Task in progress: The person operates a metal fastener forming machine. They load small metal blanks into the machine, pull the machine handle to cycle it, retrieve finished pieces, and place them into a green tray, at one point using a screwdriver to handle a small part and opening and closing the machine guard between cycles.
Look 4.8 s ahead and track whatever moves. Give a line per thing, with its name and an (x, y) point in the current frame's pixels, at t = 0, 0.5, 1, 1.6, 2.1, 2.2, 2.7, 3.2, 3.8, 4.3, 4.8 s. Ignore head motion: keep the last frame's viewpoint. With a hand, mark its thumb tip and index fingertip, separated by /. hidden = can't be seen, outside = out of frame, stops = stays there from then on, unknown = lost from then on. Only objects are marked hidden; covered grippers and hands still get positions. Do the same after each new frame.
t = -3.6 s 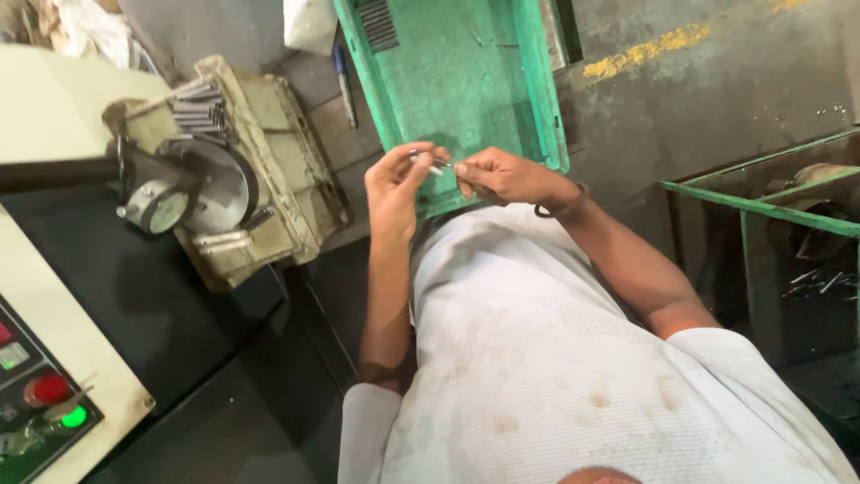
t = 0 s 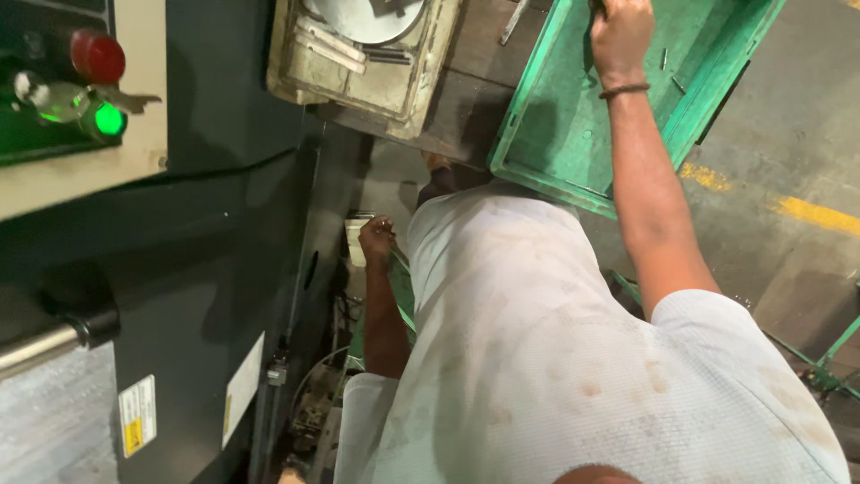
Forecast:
short shiny metal pin: (399, 254) (396, 245) (544, 324) (749, 433) (796, 455) (803, 458) outside outside outside outside outside
left hand: (394, 203)/(394, 201) (422, 206)/(421, 204) (494, 238)/(494, 231) (728, 421)/(738, 410) (795, 458)/(791, 453) (799, 459)/(801, 456) outside outside outside outside outside

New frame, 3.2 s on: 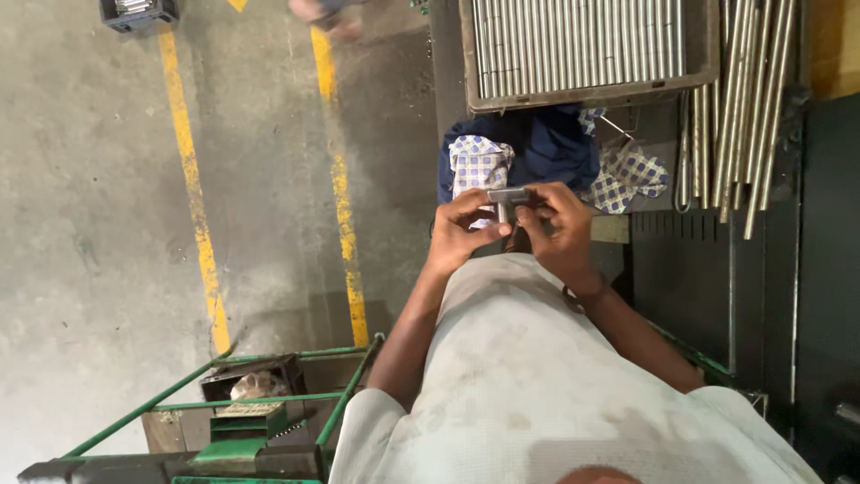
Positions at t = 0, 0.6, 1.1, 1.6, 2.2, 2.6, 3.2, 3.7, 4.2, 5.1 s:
short shiny metal pin: (503, 212) (472, 222) (476, 218) (483, 214) (476, 220) (479, 214) (484, 214) (471, 215) (472, 214) (460, 210)
flat metal snap gauge: (508, 196) (479, 208) (473, 207) (477, 202) (476, 207) (483, 199) (492, 198) (483, 199) (489, 196) (492, 201)
left hand: (505, 230)/(501, 199) (478, 230)/(474, 203) (474, 225)/(468, 200) (477, 219)/(470, 195) (480, 225)/(472, 199) (487, 224)/(482, 202) (493, 226)/(487, 197) (474, 229)/(472, 206) (471, 229)/(469, 213) (462, 215)/(466, 198)
right hand: (522, 209)/(527, 193) (491, 219)/(489, 201) (486, 220)/(482, 203) (489, 216)/(486, 200) (493, 214)/(490, 198) (496, 210)/(495, 194) (505, 209)/(505, 191) (492, 207)/(497, 189) (494, 205)/(498, 191) (512, 209)/(517, 196)

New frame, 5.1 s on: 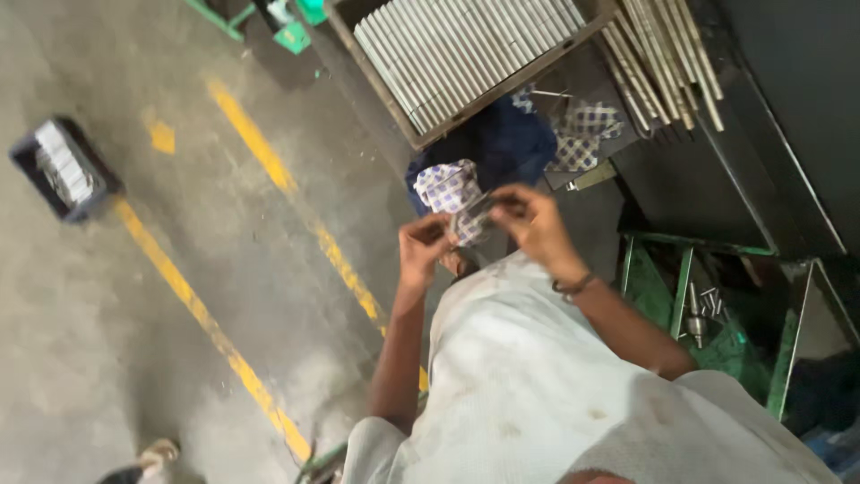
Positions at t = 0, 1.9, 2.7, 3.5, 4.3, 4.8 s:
flat metal snap gauge: (474, 212) (526, 153) hidden hidden hidden hidden
left hand: (455, 237)/(450, 220) (475, 188)/(485, 194) outside outside outside outside
right hand: (496, 211)/(494, 197) outside outside outside outside outside

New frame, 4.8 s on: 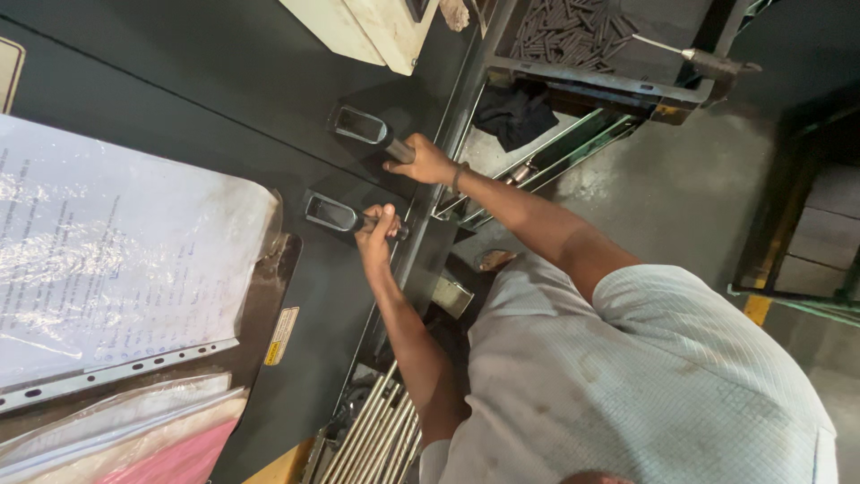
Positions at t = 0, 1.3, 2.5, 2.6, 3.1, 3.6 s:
left hand: (389, 203)/(382, 226) (389, 206)/(385, 220) (398, 194)/(389, 209) (398, 193)/(387, 208) (392, 191)/(381, 212) (389, 189)/(378, 210)

